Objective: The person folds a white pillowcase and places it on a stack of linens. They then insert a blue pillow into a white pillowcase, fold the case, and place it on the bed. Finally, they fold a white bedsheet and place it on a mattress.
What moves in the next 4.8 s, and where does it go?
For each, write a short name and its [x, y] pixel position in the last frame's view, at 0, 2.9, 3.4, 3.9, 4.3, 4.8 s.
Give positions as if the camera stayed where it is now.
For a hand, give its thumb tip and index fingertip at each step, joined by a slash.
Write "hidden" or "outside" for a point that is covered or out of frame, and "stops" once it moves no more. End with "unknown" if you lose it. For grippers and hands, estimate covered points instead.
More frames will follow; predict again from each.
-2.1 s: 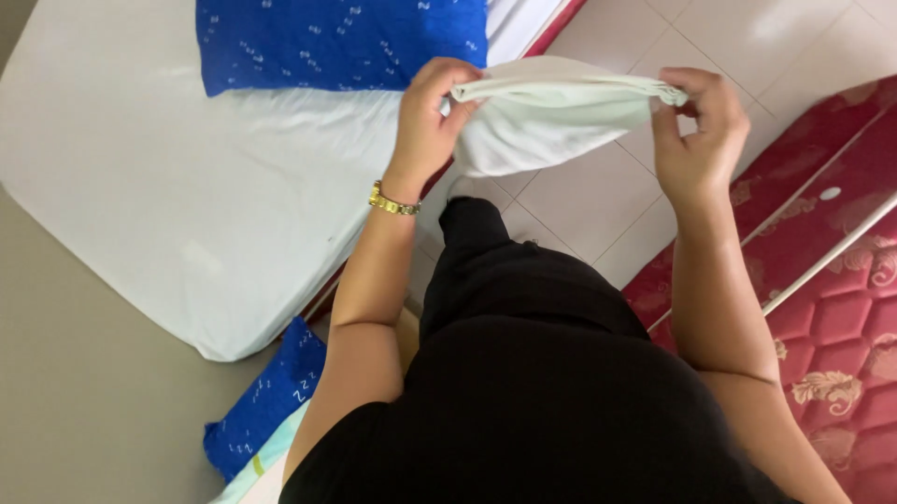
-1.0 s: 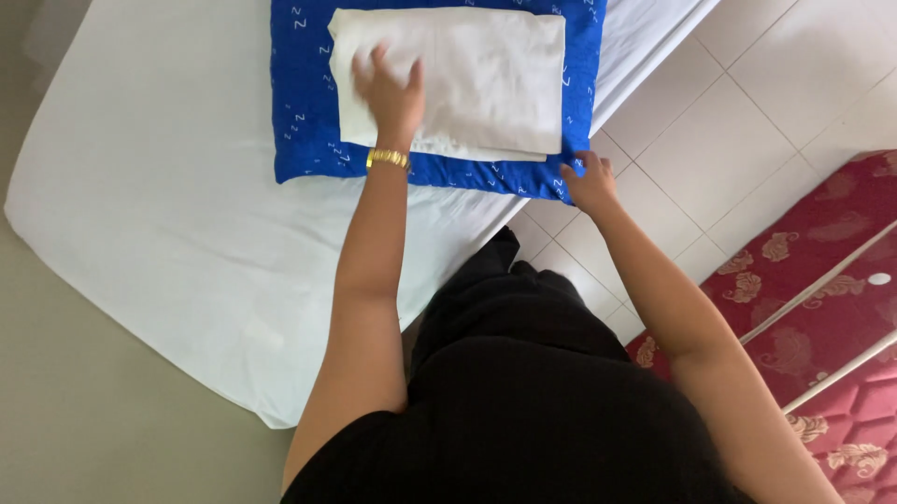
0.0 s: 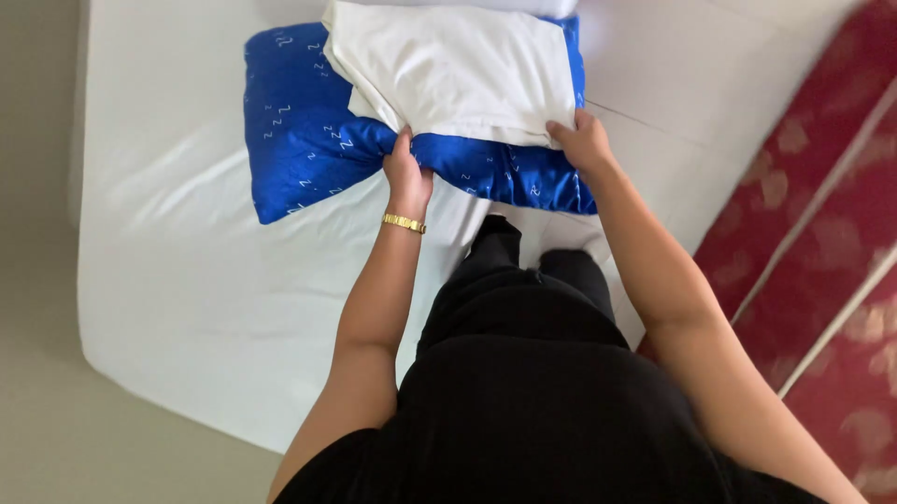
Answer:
folded white pillowcase: [455, 73] outside stops
blue pillow with Z pattern: [413, 119] [896, 244] stops

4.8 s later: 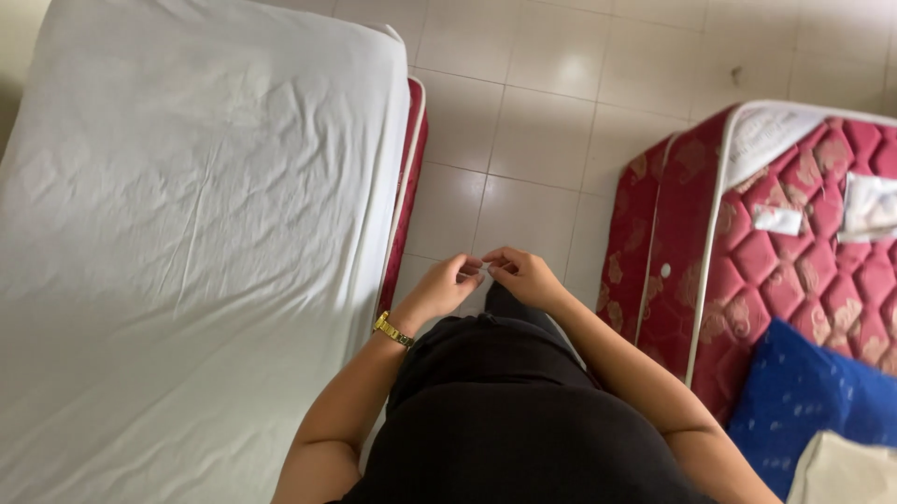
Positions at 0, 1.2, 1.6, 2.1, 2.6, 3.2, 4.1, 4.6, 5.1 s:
white bedsheet: [196, 252] [196, 252] [196, 252] [196, 252] [196, 252] [206, 282] [173, 187] [168, 301] [152, 360]
left hand: [482, 276]/[480, 266] [398, 130]/[394, 137] [370, 117]/[367, 128] [360, 84]/[363, 102] [363, 94]/[368, 111] [369, 81]/[373, 98] [303, 131]/[291, 137] [320, 281]/[328, 290] [315, 328]/[305, 351]
right hand: [493, 269]/[488, 261] [401, 126]/[399, 132] [398, 115]/[398, 113] [370, 78]/[379, 72] [375, 58]/[386, 48] [398, 68]/[400, 72] [286, 75]/[302, 70] [295, 242]/[267, 245] [271, 361]/[275, 371]

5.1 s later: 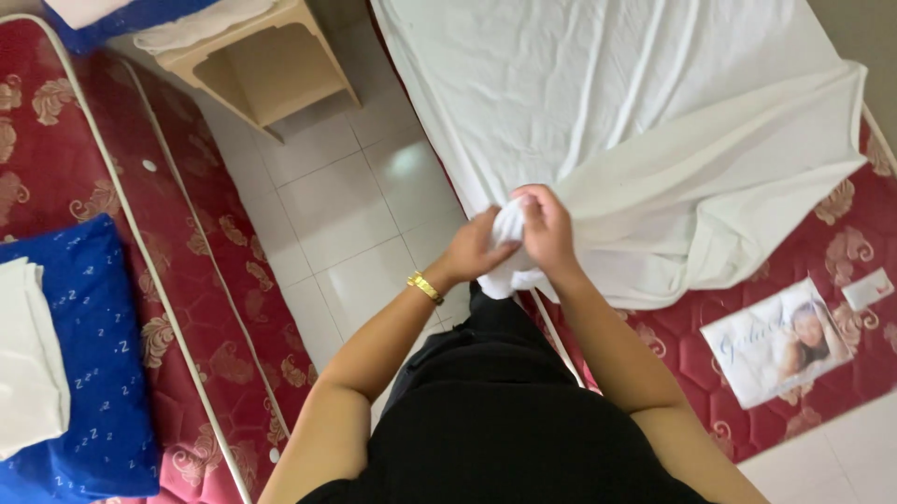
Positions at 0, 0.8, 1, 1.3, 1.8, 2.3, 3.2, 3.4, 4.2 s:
white bedsheet: [617, 140] outside outside outside outside outside outside outside outside
left hand: [512, 246]/[506, 220] [449, 73]/[446, 57] [449, 84]/[453, 79] [419, 22]/[425, 15] outside outside [473, 11]/[478, 23] [475, 15]/[488, 19] outside
right hand: [525, 202]/[515, 195] [445, 34]/[447, 28] outside outside outside outside outside [527, 22]/[571, 20] [561, 5]/outside

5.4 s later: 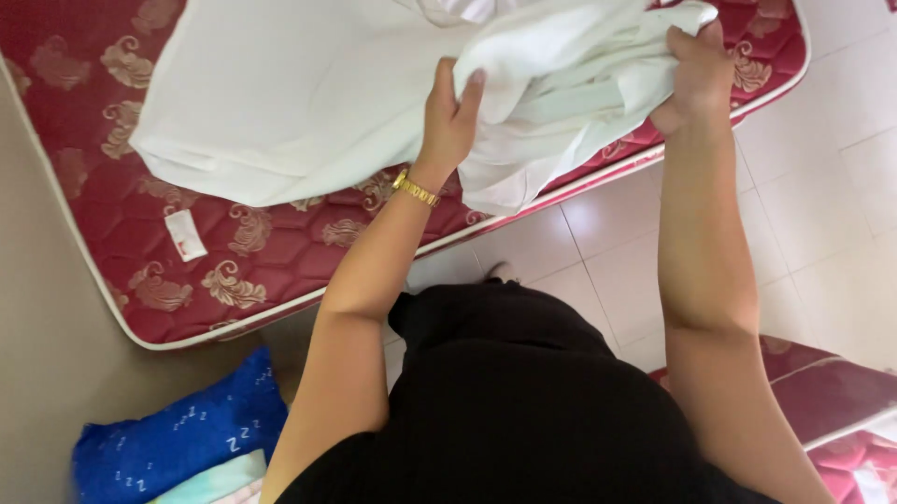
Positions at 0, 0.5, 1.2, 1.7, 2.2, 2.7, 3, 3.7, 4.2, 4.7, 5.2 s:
white bedsheet: [406, 91] [458, 77] [387, 57] [375, 42] [364, 30] [352, 19] [353, 19] [350, 15] [352, 27] [347, 29] [351, 48]
left hand: [480, 89]/[474, 81] [595, 75]/[578, 65] [573, 30]/[566, 11] [562, 46]/[563, 34] [554, 102]/[560, 36] [548, 91]/[548, 73] [547, 78]/[535, 77] [543, 93]/[545, 100] [532, 112]/[547, 106] [530, 106]/[533, 94] [505, 114]/[501, 104]
right hand: [673, 33]/[676, 6] [733, 27]/outside [679, 26]/[702, 11] [539, 143]/[546, 139] [527, 128]/[530, 121] [585, 86]/[582, 84] [587, 94]/[582, 88] [529, 126]/[539, 109] [549, 126]/[562, 106] [561, 110]/[569, 96] [527, 113]/[524, 102]

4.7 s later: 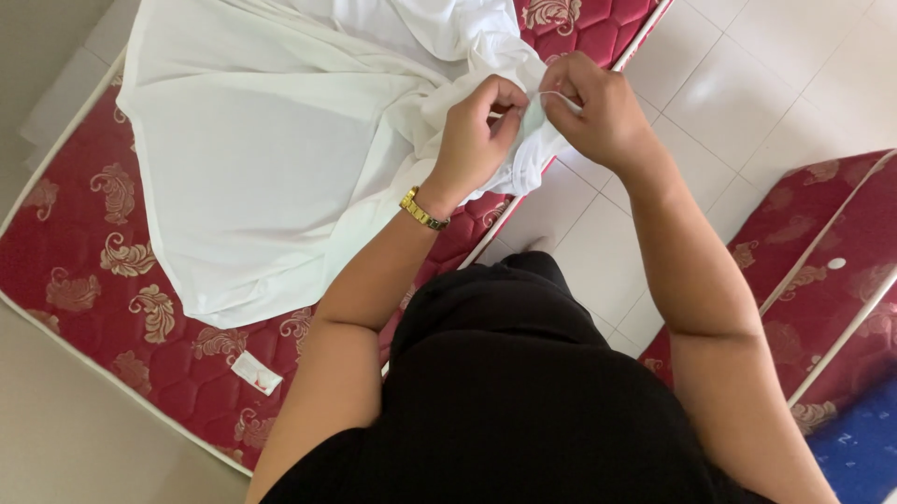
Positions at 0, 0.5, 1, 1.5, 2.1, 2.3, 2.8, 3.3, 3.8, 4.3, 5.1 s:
white bedsheet: [322, 140] [334, 154] [366, 149] [410, 174] [454, 116] [440, 137] [407, 175] [380, 188] [387, 168] [418, 168] [564, 193]
left hand: [520, 112]/[518, 100] [500, 132]/[494, 126] [532, 144]/[526, 133] [452, 173]/[435, 164] [282, 268]/[263, 266] [209, 300]/[193, 296] [255, 213]/[231, 217] [523, 100]/[516, 79] [524, 106]/[536, 81] [690, 157]/[695, 148] [872, 202]/[872, 193]
right hand: [551, 100]/[553, 84] [520, 119]/[510, 109] [547, 139]/[554, 124] [595, 150]/[596, 138] outside outside [633, 10]/[632, 6] [576, 49]/[572, 40] [661, 87]/[660, 80] [672, 170]/[705, 161] [854, 205]/[862, 188]

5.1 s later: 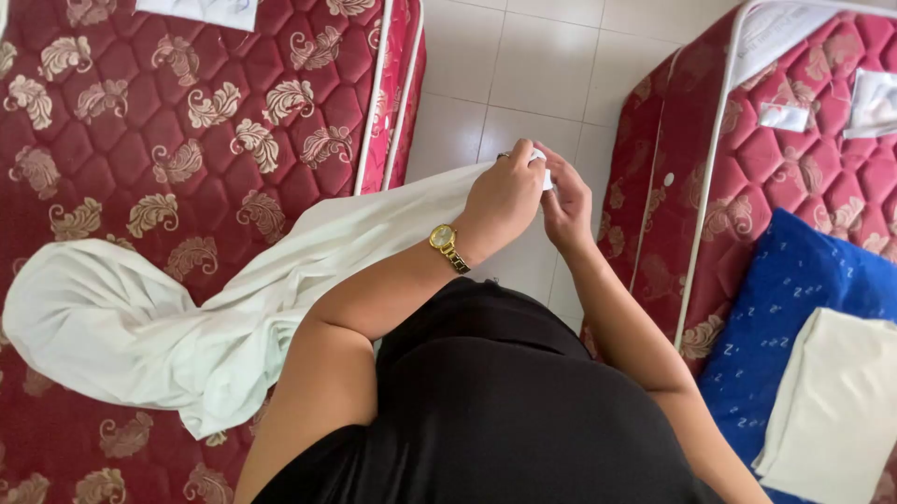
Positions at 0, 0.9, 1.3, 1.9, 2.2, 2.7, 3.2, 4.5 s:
white bedsheet: [238, 315] [253, 145] [245, 156] [251, 175] [245, 175] [253, 169] [268, 213] [244, 241]
left hand: [532, 180]/[531, 170] [229, 112]/[226, 110] [163, 217]/[100, 207] [242, 139]/[209, 126] [271, 101]/[242, 93] [242, 281]/[217, 295] [283, 288]/[289, 289] [274, 247]/[267, 249]
right hand: [536, 180]/[532, 163] outside outside outside [291, 68]/[255, 67] [222, 56]/[230, 56] [293, 114]/[292, 104] [304, 191]/[297, 186]

